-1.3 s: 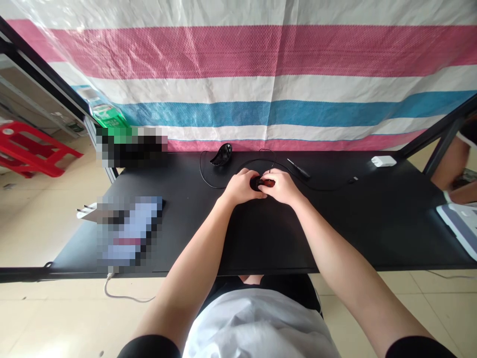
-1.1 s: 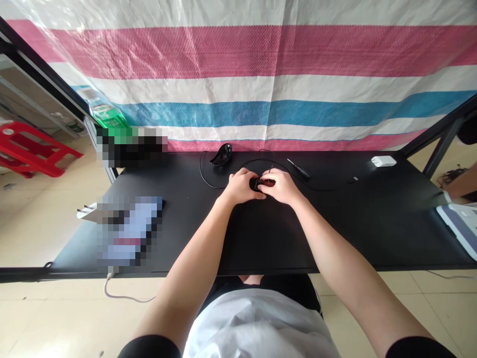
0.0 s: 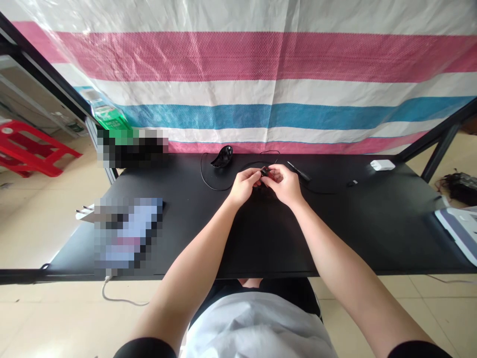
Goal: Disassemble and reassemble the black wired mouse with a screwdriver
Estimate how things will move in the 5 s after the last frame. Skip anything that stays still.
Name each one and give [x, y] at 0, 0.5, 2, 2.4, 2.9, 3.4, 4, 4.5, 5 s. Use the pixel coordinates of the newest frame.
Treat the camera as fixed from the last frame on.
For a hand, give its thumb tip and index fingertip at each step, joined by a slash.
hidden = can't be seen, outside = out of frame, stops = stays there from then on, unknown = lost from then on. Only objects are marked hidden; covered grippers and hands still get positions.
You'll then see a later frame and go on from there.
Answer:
orange mouse circuit board with cable: [265, 175] [263, 176] [266, 183] [266, 184] [266, 185] [267, 184] [265, 173] [275, 170] [274, 175]
left hand: [263, 172]/[266, 173] [262, 170]/[259, 171] [260, 175]/[263, 174] [260, 176]/[264, 175] [261, 174]/[263, 174] [262, 175]/[267, 176] [259, 168]/[257, 168] [269, 195]/[265, 176] [264, 201]/[270, 178]
right hand: [262, 178]/[266, 170] [263, 178]/[266, 173] [268, 171]/[265, 175] [268, 172]/[265, 177] [265, 175]/[264, 175] [263, 177]/[264, 176] [261, 179]/[267, 165] [273, 173]/[276, 169] [271, 178]/[272, 175]

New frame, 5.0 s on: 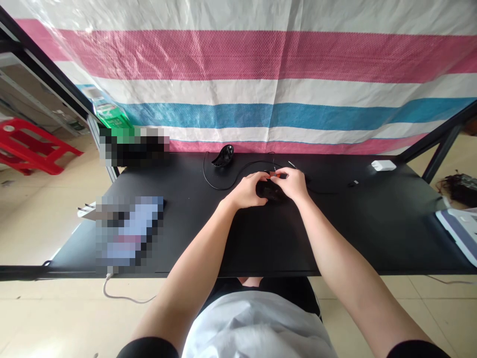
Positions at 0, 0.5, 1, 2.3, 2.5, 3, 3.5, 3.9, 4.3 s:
black mouse bottom shell: [269, 189] [269, 180] [260, 172] [271, 161] [278, 166] [266, 169] [266, 169] [261, 175] [231, 156]
left hand: [265, 201]/[271, 177] [268, 177]/[261, 171] [259, 165]/[252, 169] [252, 160]/[252, 160] [254, 162]/[252, 162] [259, 164]/[258, 166] [263, 178]/[258, 158] [264, 182]/[256, 168] [236, 159]/[221, 158]
right hand: [272, 177]/[273, 175] [274, 171]/[273, 175] [261, 181]/[262, 179] [270, 172]/[271, 168] [287, 159]/[272, 172] [258, 182]/[269, 163] [275, 177]/[266, 174] [266, 184]/[263, 175] [273, 175]/[269, 167]

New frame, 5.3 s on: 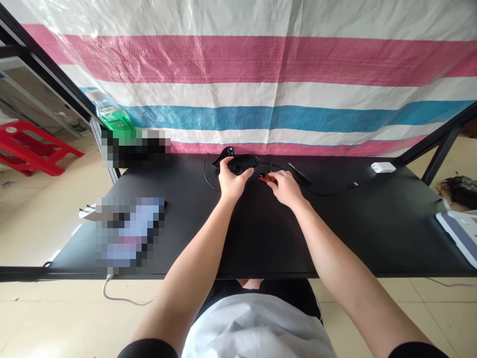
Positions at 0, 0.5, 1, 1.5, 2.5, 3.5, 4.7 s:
black mouse bottom shell: [243, 164] [262, 175] [268, 191] [267, 190] [257, 178] [255, 180] [257, 187]
orange mouse circuit board with cable: [266, 179] [278, 163] [275, 163] [269, 168] [263, 176] [262, 179] [269, 178]
left hand: [251, 170]/[234, 159] [259, 186]/[252, 167] [266, 203]/[262, 184] [265, 202]/[262, 185] [262, 179]/[258, 170] [261, 183]/[259, 169] [260, 200]/[258, 172]
right hand: [269, 182]/[266, 175] [279, 165]/[280, 164] [278, 167]/[278, 166] [273, 172]/[272, 172] [265, 180]/[263, 176] [260, 184]/[260, 176] [266, 181]/[266, 175]

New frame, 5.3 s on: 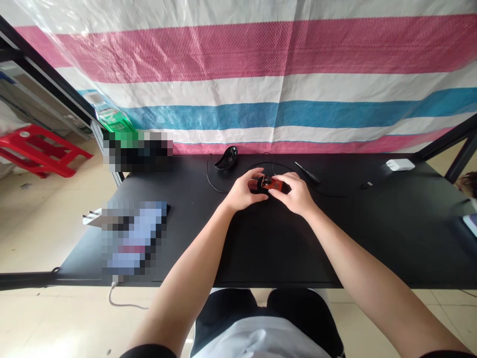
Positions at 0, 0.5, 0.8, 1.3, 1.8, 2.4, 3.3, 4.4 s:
black mouse bottom shell: [264, 186] [264, 181] [266, 180] [268, 177] [268, 177] [269, 178] [269, 181] [261, 186]
orange mouse circuit board with cable: [273, 184] [272, 181] [273, 180] [273, 177] [273, 175] [272, 176] [266, 178] [261, 182]
left hand: [268, 199]/[265, 170] [269, 194]/[265, 170] [270, 193]/[264, 166] [273, 187]/[271, 169] [272, 187]/[265, 168] [274, 187]/[267, 169] [268, 184]/[269, 176] [264, 184]/[259, 174]

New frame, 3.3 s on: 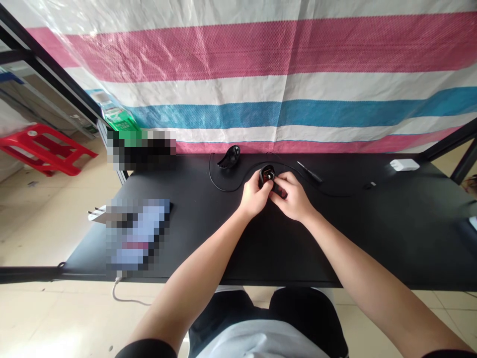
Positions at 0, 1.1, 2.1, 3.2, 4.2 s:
black mouse bottom shell: [271, 180] [262, 185] [262, 190] [262, 191] [266, 193]
orange mouse circuit board with cable: [268, 177] [262, 181] [263, 188] [263, 190] [268, 191]
left hand: [269, 182]/[271, 175] [266, 182]/[261, 173] [267, 190]/[265, 181] [264, 191]/[269, 181] [269, 196]/[272, 185]
right hand: [270, 191]/[266, 180] [272, 186]/[270, 183] [275, 185]/[276, 186] [277, 182]/[279, 180] [279, 187]/[273, 181]

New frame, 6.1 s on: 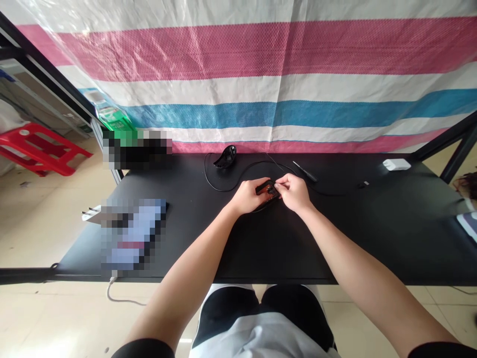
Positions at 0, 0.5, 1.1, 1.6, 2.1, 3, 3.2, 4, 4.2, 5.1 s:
left hand: [270, 195]/[272, 190] [269, 195]/[273, 185] [268, 196]/[271, 182] [267, 196]/[271, 184] [267, 197]/[271, 184] [268, 197]/[271, 184] [268, 197]/[271, 184] [268, 197]/[271, 184] [268, 196]/[272, 184] [266, 194]/[269, 179]
right hand: [273, 184]/[275, 185] [272, 183]/[276, 184] [272, 186]/[272, 182] [275, 190]/[271, 186] [275, 190]/[271, 187] [275, 188]/[273, 187] [275, 188]/[272, 187] [275, 192]/[272, 186] [277, 189]/[272, 185] [274, 183]/[274, 171]

